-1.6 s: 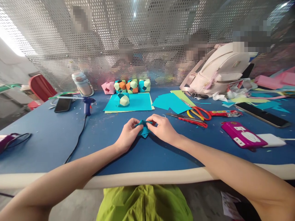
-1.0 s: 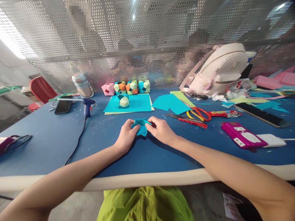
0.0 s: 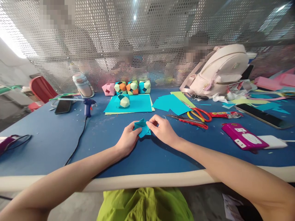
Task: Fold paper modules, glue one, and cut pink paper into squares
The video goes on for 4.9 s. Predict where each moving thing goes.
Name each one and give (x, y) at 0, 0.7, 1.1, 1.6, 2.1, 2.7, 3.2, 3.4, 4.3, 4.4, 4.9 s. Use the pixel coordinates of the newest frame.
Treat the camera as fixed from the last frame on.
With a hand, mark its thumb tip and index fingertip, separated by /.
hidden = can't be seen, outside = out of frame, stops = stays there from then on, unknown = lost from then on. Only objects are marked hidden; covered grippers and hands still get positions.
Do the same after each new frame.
folded blue paper module: (143, 128) (143, 128) (143, 131) (143, 130) (143, 130) (143, 131) (143, 127) (142, 127) (146, 135) stops
left hand: (145, 128)/(145, 124) (145, 128)/(144, 126) (145, 127)/(145, 131) (144, 126)/(144, 130) (143, 125)/(143, 129) (143, 129)/(143, 130) (145, 126)/(145, 129) (145, 126)/(145, 129) (148, 128)/(147, 135) (149, 130)/(146, 138) (149, 130)/(146, 137)
right hand: (148, 122)/(151, 126) (146, 126)/(148, 126) (147, 127)/(149, 128) (148, 125)/(155, 129) (145, 128)/(152, 131) (147, 130)/(153, 132) (146, 128)/(151, 132) (145, 129)/(150, 133) (144, 128)/(144, 127) (144, 128)/(144, 130) (153, 114)/(151, 120)

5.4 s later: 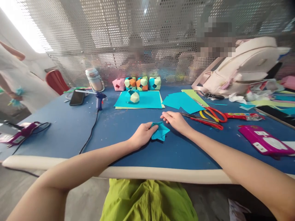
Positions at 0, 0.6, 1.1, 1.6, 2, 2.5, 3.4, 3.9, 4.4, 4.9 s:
folded blue paper module: (160, 131) (158, 133) (137, 125) (121, 126) (120, 125) (119, 123) (122, 120) (128, 125) (128, 128) (122, 124)
blue hot glue gun: (100, 99) (100, 99) (100, 99) (100, 98) (106, 98) (110, 97) (141, 119) (142, 114) (141, 117) (138, 127)
left hand: (159, 126)/(155, 133) (156, 128)/(151, 136) (132, 116)/(130, 128) (119, 118)/(123, 128) (118, 117)/(124, 125) (116, 116)/(119, 125) (122, 115)/(122, 124) (126, 121)/(127, 127) (128, 123)/(130, 125) (124, 118)/(124, 123)
right hand: (162, 112)/(161, 119) (155, 114)/(157, 120) (109, 108)/(110, 106) (94, 103)/(104, 98) (100, 101)/(108, 98) (105, 102)/(109, 99) (138, 124)/(143, 124) (133, 120)/(139, 118) (133, 123)/(138, 118) (135, 131)/(137, 128)

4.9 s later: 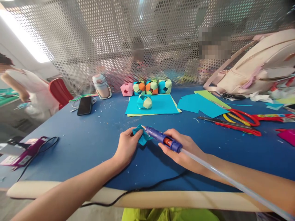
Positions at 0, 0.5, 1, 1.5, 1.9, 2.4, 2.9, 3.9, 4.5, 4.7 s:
folded blue paper module: (143, 136) (143, 137) (145, 139) (145, 138) (145, 138) (145, 138) (143, 138) (146, 142) (157, 155) (157, 155)
blue hot glue gun: (165, 140) (163, 141) (162, 141) (162, 142) (164, 140) (165, 140) (165, 141) (166, 127) stops
left hand: (145, 129)/(144, 134) (145, 130)/(146, 134) (146, 131)/(147, 134) (146, 132)/(148, 135) (146, 132)/(147, 134) (147, 132)/(147, 135) (146, 131)/(146, 133) (151, 136)/(148, 139) (159, 147)/(158, 150) (159, 145)/(158, 148)
right hand: (162, 145)/(163, 140) (162, 145)/(164, 142) (161, 146)/(164, 142) (161, 146)/(164, 143) (162, 145)/(165, 143) (162, 145)/(165, 142) (162, 145)/(165, 142) (168, 133)/(176, 134) (159, 146)/(161, 147) (159, 145)/(161, 148)

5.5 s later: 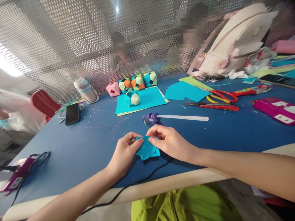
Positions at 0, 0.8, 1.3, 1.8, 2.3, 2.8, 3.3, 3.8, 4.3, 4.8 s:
folded blue paper module: (147, 148) (149, 151) (150, 155) (150, 154) (150, 155) (141, 138) (145, 143) (148, 149) (146, 147) (139, 138)
left hand: (145, 138)/(143, 140) (144, 140)/(144, 144) (145, 144)/(145, 147) (148, 144)/(146, 148) (145, 145)/(146, 147) (136, 136)/(135, 140) (146, 139)/(144, 134) (147, 139)/(149, 140) (146, 138)/(146, 140) (138, 130)/(138, 132)
right hand: (149, 140)/(149, 140) (149, 143)/(149, 143) (147, 142)/(151, 146) (149, 143)/(153, 149) (151, 143)/(152, 150) (146, 149)/(146, 139) (152, 138)/(148, 139) (152, 136)/(155, 144) (150, 138)/(149, 137) (165, 127)/(168, 121)

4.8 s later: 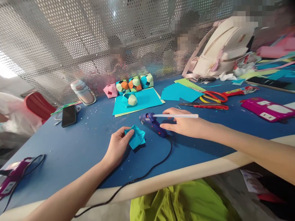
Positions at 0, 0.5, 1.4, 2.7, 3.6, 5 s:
blue hot glue gun: (151, 120) (150, 119) (151, 132) stops
right hand: (161, 126)/(164, 121) (150, 125)/(150, 125) (148, 137)/(154, 136) (150, 138)/(157, 137) stops

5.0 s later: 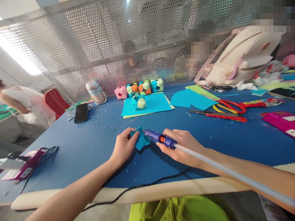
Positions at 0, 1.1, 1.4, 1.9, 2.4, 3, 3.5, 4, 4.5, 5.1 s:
folded blue paper module: (141, 139) (143, 142) (145, 144) (149, 150) (150, 152) (151, 154) (151, 157) (155, 159) (157, 164) (155, 165)
blue hot glue gun: (161, 139) (162, 125) stops
left hand: (139, 131)/(139, 136) (144, 133)/(142, 137) (145, 135)/(143, 140) (149, 140)/(148, 144) (150, 141)/(150, 146) (152, 142)/(149, 148) (151, 145)/(151, 149) (153, 147)/(155, 151) (154, 153)/(156, 154) (149, 155)/(153, 157)
right hand: (160, 143)/(166, 143) (166, 134)/(174, 138) (160, 144)/(166, 147) (153, 143)/(155, 144) (157, 144)/(154, 148) (158, 146)/(155, 152) (155, 147)/(159, 153) (157, 148)/(164, 157) (160, 152)/(168, 159) (159, 156)/(166, 160)

